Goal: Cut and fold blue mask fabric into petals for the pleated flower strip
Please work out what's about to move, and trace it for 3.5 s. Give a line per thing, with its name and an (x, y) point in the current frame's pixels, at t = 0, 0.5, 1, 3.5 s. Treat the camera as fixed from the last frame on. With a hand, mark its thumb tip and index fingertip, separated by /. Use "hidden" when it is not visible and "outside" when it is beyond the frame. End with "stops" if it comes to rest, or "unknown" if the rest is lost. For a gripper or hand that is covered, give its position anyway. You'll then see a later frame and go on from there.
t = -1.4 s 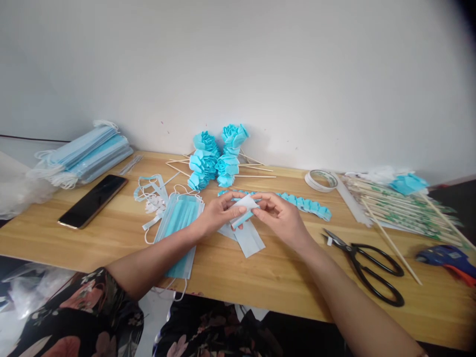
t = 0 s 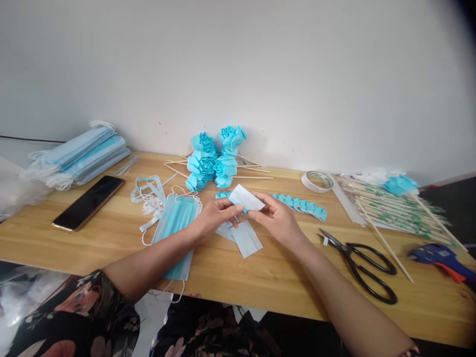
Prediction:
right hand: (248, 211)/(245, 196) (251, 211)/(248, 213) (250, 209)/(249, 212) (276, 239)/(268, 226)

